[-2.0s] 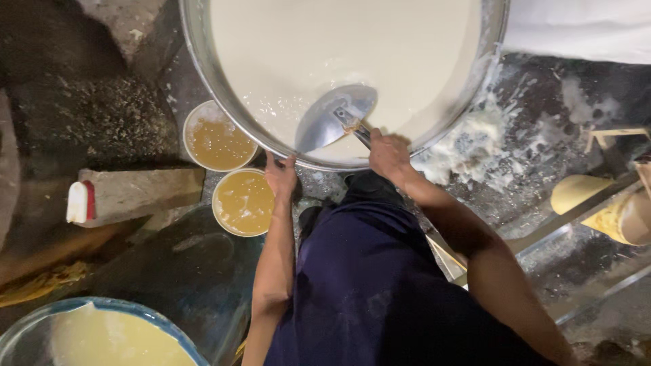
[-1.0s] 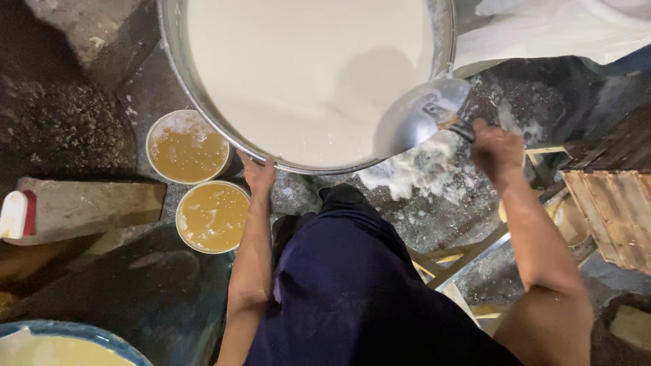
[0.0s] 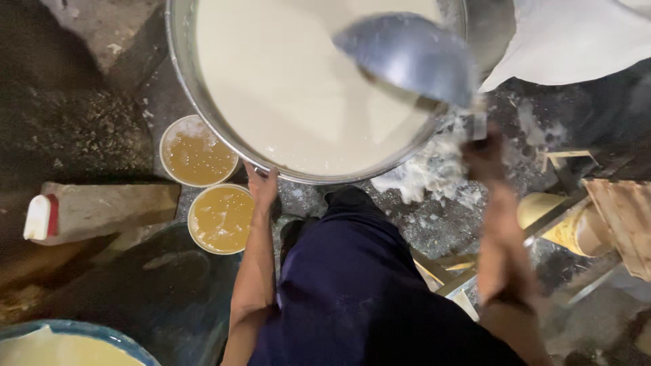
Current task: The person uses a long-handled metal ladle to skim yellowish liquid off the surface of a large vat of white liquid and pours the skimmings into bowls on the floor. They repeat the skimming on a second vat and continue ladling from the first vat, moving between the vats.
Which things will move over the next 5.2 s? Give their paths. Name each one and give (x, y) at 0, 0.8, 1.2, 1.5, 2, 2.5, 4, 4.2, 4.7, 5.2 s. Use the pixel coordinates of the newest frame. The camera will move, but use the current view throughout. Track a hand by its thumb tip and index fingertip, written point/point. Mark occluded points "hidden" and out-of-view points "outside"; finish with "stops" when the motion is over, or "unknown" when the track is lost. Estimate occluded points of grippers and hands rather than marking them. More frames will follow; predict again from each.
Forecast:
long-handled metal ladle: (409, 61) (225, 144) (225, 143) (224, 137) (55, 180) outside outside (68, 328) (206, 121) (299, 44)
left hand: (275, 171)/(244, 159) (278, 272)/(275, 270) (263, 243)/(253, 245) (267, 250)/(255, 256) (260, 321)/(263, 328) outside outside outside (186, 331)/(170, 350) (234, 197)/(209, 188)
right hand: (468, 144)/(465, 139) (298, 194)/(304, 195) (303, 185)/(303, 186) (307, 168)/(304, 170) (195, 220)/(186, 222) (77, 342)/(77, 338) (148, 352)/(149, 345) (157, 318)/(159, 311) (289, 152)/(298, 152) (331, 109)/(335, 111)

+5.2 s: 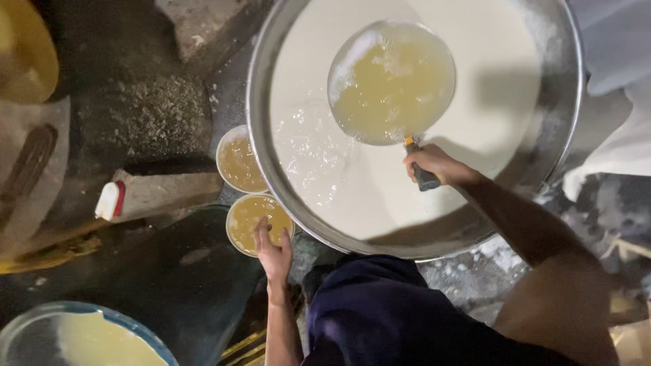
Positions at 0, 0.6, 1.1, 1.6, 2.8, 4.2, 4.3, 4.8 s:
long-handled metal ladle: (392, 84) (404, 73) (461, 52) outside (89, 294) (141, 263) (182, 210) (345, 81)
left hand: (284, 231)/(264, 217) (292, 229)/(265, 212) (297, 226)/(267, 209) (305, 203)/(277, 195) outside outside outside (238, 255)/(224, 253)
right hand: (406, 161)/(409, 165) (398, 142)/(400, 144) (456, 138)/(455, 139) (607, 84)/outside (146, 284)/(142, 279) (219, 300)/(223, 296) (264, 255)/(269, 256) (385, 151)/(393, 157)

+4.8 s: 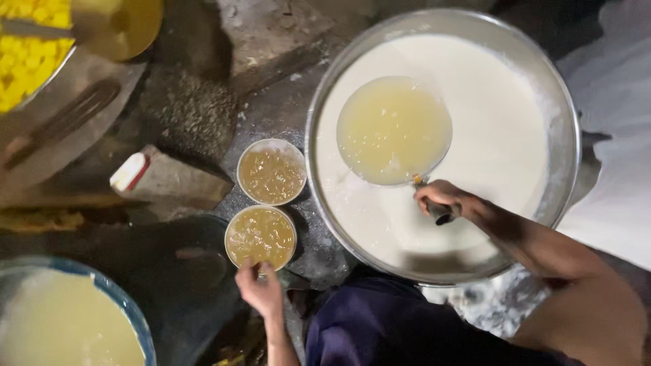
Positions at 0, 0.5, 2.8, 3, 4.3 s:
long-handled metal ladle: (395, 132) (421, 122) hidden (369, 138) (511, 244)
left hand: (263, 264)/(249, 259) (312, 230)/(296, 208) (273, 316)/(270, 318) (275, 310)/(271, 311) (298, 264)/(292, 262)
right hand: (416, 197)/(423, 203) (410, 186)/(411, 190) unknown

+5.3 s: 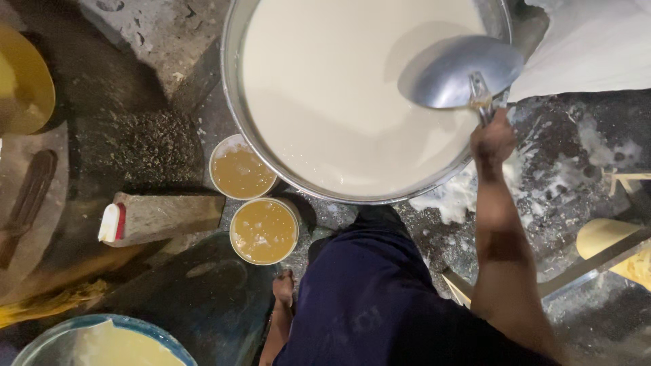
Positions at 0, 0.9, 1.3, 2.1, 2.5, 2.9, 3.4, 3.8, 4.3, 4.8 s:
long-handled metal ladle: (465, 74) (367, 170) (297, 116) (319, 28) (301, 65) (285, 106) (324, 148) (370, 171) (432, 169) (511, 158)
left hand: (290, 262)/(296, 268) (293, 255)/(289, 252) (290, 279)/(296, 280) (303, 286)/(308, 288) (302, 287)/(305, 286) (296, 283)/(299, 284) (293, 263)/(289, 260) (289, 214)/(275, 200) (310, 193)/(296, 171) (311, 196)/(298, 171)
right hand: (485, 116)/(494, 112) (399, 218)/(410, 206) (342, 170)/(349, 163) (301, 58)/(313, 51) (297, 109)/(309, 96) (319, 149)/(328, 132) (363, 183)/(370, 168) (408, 202)/(413, 184) (479, 200)/(483, 192) (590, 201)/(592, 184)

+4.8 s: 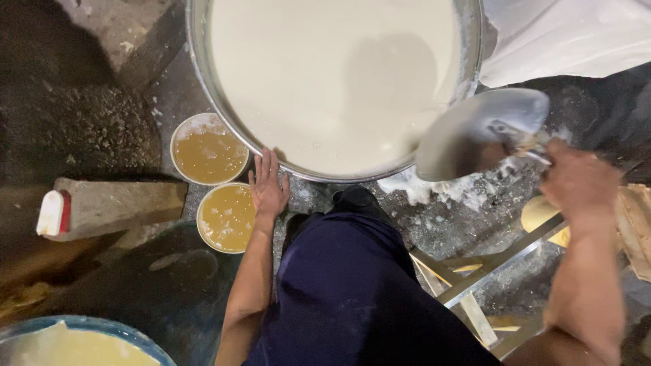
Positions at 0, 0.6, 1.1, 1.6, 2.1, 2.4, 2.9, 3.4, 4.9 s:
long-handled metal ladle: (482, 134) (487, 32) (423, 14) (412, 71) (392, 107) (373, 123) (334, 143) (300, 145) (281, 13)
left hand: (285, 177)/(272, 150) (281, 180)/(269, 152) (277, 185)/(263, 157) (285, 181)/(263, 159) (286, 176)/(265, 155) (287, 173)/(267, 152) (290, 172)/(268, 150) (288, 172)/(267, 153) (287, 183)/(260, 162)
right hand: (551, 172)/(552, 157) (550, 80)/(550, 81) (438, 72)/(449, 61) (424, 122)/(445, 109) (405, 156)/(426, 144) (387, 173)/(403, 163) (356, 190)/(370, 178) (337, 194)/(337, 173) (284, 71)/(290, 60)

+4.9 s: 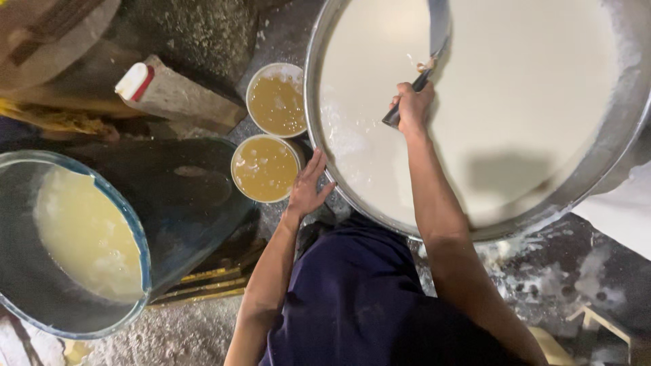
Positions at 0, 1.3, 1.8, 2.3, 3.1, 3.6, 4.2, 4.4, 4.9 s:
long-handled metal ladle: (437, 28) (384, 166) (431, 211) (508, 251) (577, 189) (436, 60) (107, 76) outside (114, 175)
left hand: (333, 185)/(322, 153) (305, 209)/(296, 198) (300, 220)/(291, 216) (309, 194)/(301, 186) (305, 202)/(298, 195) (268, 226)/(261, 224) (159, 296)/(161, 303) (144, 289)/(147, 310) (148, 298)/(145, 321)
right hand: (400, 84)/(413, 76) (406, 220)/(416, 205) (453, 267)/(466, 251) (546, 322)/(557, 314) (619, 299)/(644, 300) (436, 172)/(431, 166) (190, 148)/(189, 145) (124, 168)/(125, 161) (172, 196)/(175, 195)

